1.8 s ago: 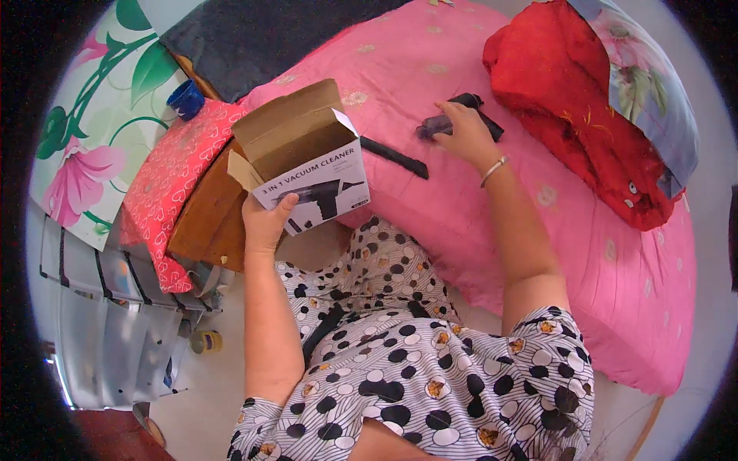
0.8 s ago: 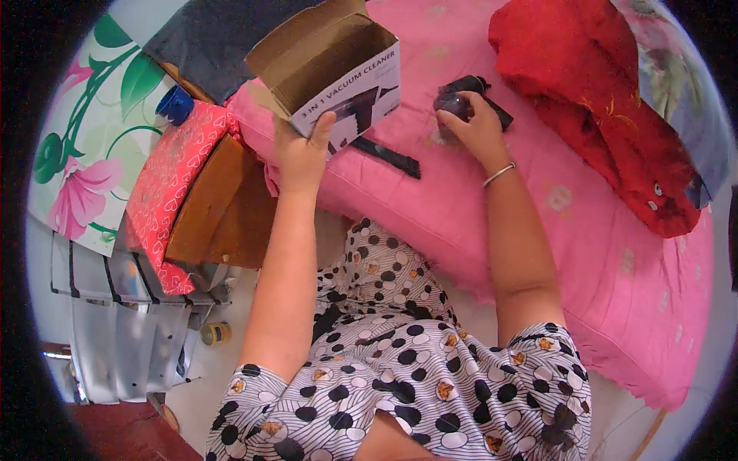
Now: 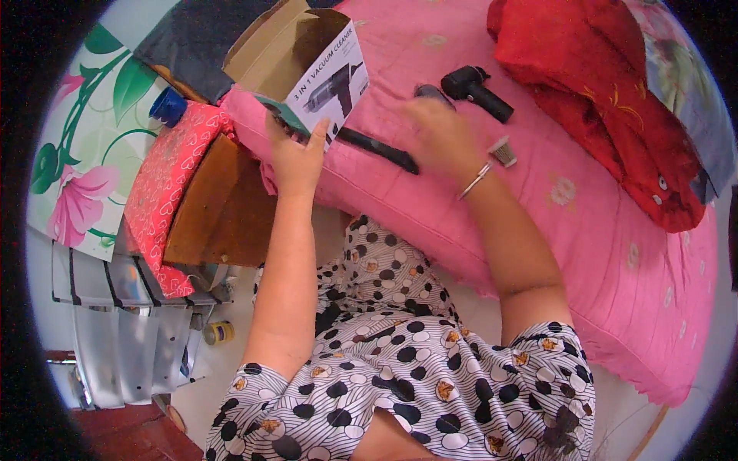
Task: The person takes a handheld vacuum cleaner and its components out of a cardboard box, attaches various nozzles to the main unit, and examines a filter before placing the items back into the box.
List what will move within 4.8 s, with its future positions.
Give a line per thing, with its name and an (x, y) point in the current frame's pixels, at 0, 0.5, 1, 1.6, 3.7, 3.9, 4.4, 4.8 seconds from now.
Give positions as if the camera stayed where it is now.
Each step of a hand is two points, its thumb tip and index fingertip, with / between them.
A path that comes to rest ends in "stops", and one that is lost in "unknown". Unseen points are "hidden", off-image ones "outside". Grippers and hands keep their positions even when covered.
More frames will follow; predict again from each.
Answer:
cardboard vacuum cleaner box: (302, 75) (292, 88) (339, 82) (354, 92) (336, 89) stops
long black crevice nozzle: (381, 149) (387, 117) (431, 92) (448, 109) (401, 125) stops
black handheld vacuum body: (475, 91) (475, 91) (475, 91) (475, 91) (477, 62) (422, 120) (408, 153) (426, 169)
left hand: (329, 122)/(283, 103) (311, 130)/(277, 121) (357, 135)/(315, 111) (357, 157)/(323, 124) (397, 174)/(391, 165) (399, 172)/(368, 134) (404, 174)/(371, 127) (412, 181)/(399, 145)
right hand: (404, 135)/(404, 102) (410, 136)/(404, 123) (427, 109)/(422, 91) (431, 100)/(431, 89) (494, 93)/(503, 82) (458, 132)/(450, 98) (436, 165)/(425, 140) (498, 141)/(503, 123)

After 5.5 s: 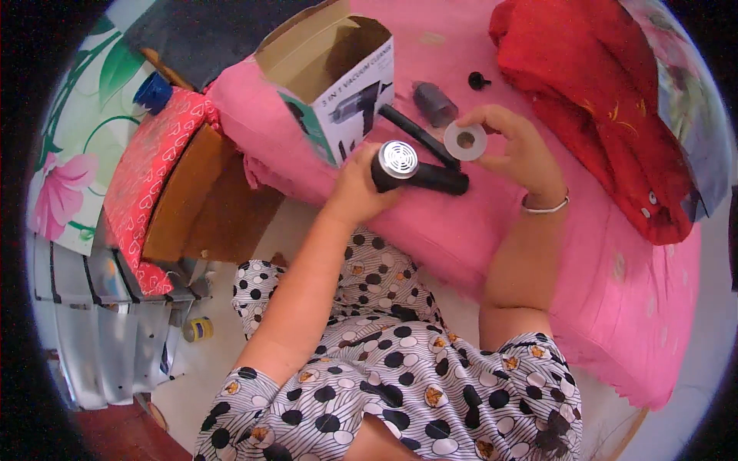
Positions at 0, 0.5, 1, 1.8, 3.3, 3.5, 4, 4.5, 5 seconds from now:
black handheld vacuum body: (412, 172) (399, 175) (403, 174) (414, 159) (404, 166) (395, 171) (402, 189) stops
white pleated cone filter: (466, 139) (426, 146) (425, 152) (490, 66) (478, 63) (433, 111) (425, 144) (425, 157) (431, 133)
small black pointed nozzle: (479, 81) (479, 81) (479, 81) (479, 81) (469, 81) (430, 137) (399, 153) (393, 150) (378, 132)
left hand: (397, 188)/(388, 150) (390, 190)/(381, 151) (393, 189)/(387, 149) (405, 179)/(383, 135) (400, 185)/(376, 140) (398, 191)/(366, 139) (411, 171)/(396, 134) (400, 165)/(382, 148) (377, 143)/(355, 131)
right hand: (473, 153)/(464, 125) (436, 165)/(421, 134) (429, 165)/(422, 129) (481, 68)/(486, 67) (488, 66)/(475, 56) (451, 118)/(430, 100) (446, 157)/(420, 123) (432, 167)/(408, 128) (438, 148)/(431, 120)

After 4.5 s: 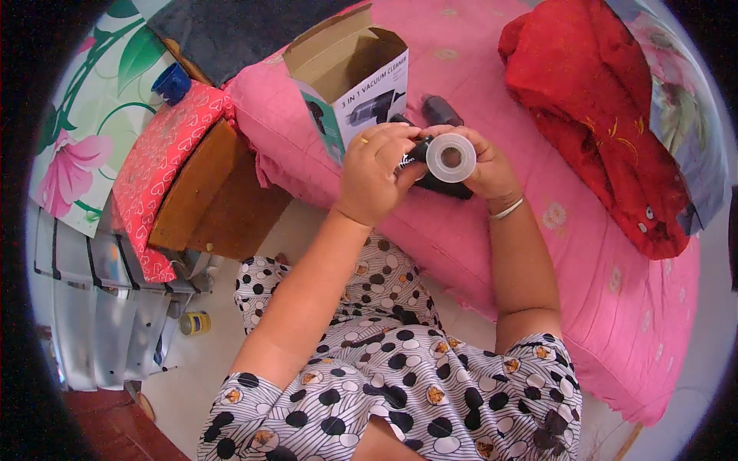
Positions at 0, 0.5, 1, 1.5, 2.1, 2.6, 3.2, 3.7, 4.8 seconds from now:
black handheld vacuum body: (435, 181) (435, 181) (435, 181) (435, 181) (434, 187) (417, 195) (396, 193) (389, 195) (381, 197)
white pleated cone filter: (451, 158) (455, 137) (440, 146) (441, 140) (457, 140) (425, 165) (408, 173) (402, 173) (391, 177)
small black pointed nozzle: (419, 151) (408, 134) (418, 142) (424, 134) (432, 149) (406, 181) hidden hidden hidden
left hand: (425, 164)/(411, 147) (407, 142)/(389, 129) (417, 158)/(411, 139) (425, 161)/(420, 123) (428, 179)/(420, 136) (415, 200)/(400, 156) (403, 200)/(383, 159) (397, 202)/(381, 170) (388, 212)/(365, 174)
right hand: (455, 168)/(434, 132) (460, 152)/(454, 127) (433, 166)/(433, 133) (434, 155)/(434, 128) (452, 147)/(459, 118) (421, 173)/(423, 142) (405, 182)/(398, 151) (396, 185)/(398, 151) (384, 194)/(386, 158)

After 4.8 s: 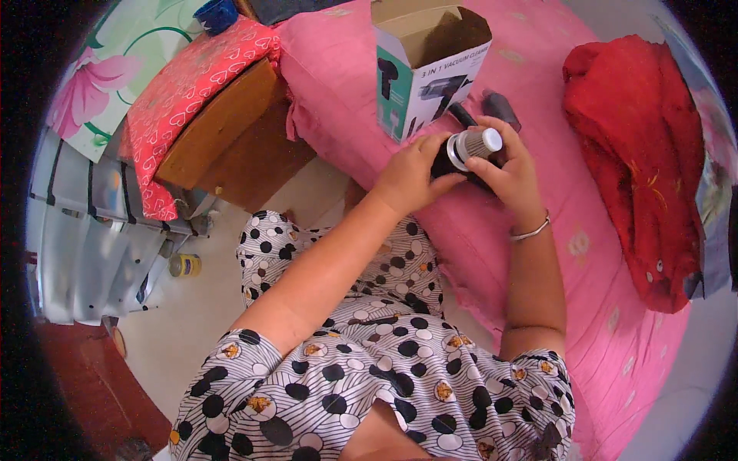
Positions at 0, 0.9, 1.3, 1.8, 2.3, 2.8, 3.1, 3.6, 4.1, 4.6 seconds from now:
black handheld vacuum body: (457, 161) (471, 159) (477, 162) (477, 163) (484, 166) (491, 161) stops
white pleated cone filter: (480, 144) (494, 129) (513, 124) (519, 125) (509, 123) (525, 117) (544, 117) (568, 116) (569, 113) (559, 115)
left hand: (462, 178)/(450, 134) (461, 169)/(448, 129) (464, 171)/(452, 131) (468, 175)/(453, 134) (482, 167)/(472, 123) (486, 146)/(472, 116) (483, 151)/(469, 121) (487, 151)/(475, 120) stops
right hand: (468, 158)/(478, 123) (481, 152)/(485, 124) (496, 143)/(500, 117) (509, 139)/(511, 119) (495, 145)/(502, 113) (515, 130)/(511, 111) (568, 127)/(532, 108) (588, 131)/(562, 109) stops

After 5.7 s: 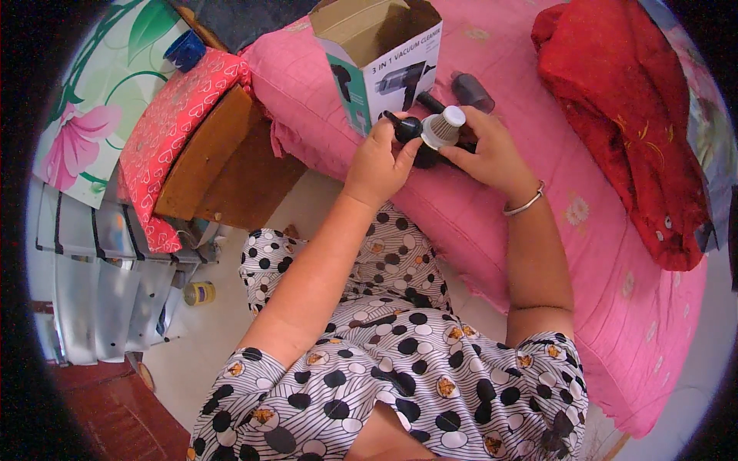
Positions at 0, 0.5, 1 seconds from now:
black handheld vacuum body: (434, 152) (436, 153) (453, 146)
white pleated cone filter: (444, 128) (452, 130) (477, 124)
small black pointed nozzle: (404, 128) (413, 129) (437, 121)
left hand: (419, 142)/(404, 118) (428, 143)/(414, 119) (450, 137)/(436, 112)
right hand: (444, 150)/(447, 117) (449, 159)/(454, 118) (472, 154)/(474, 111)

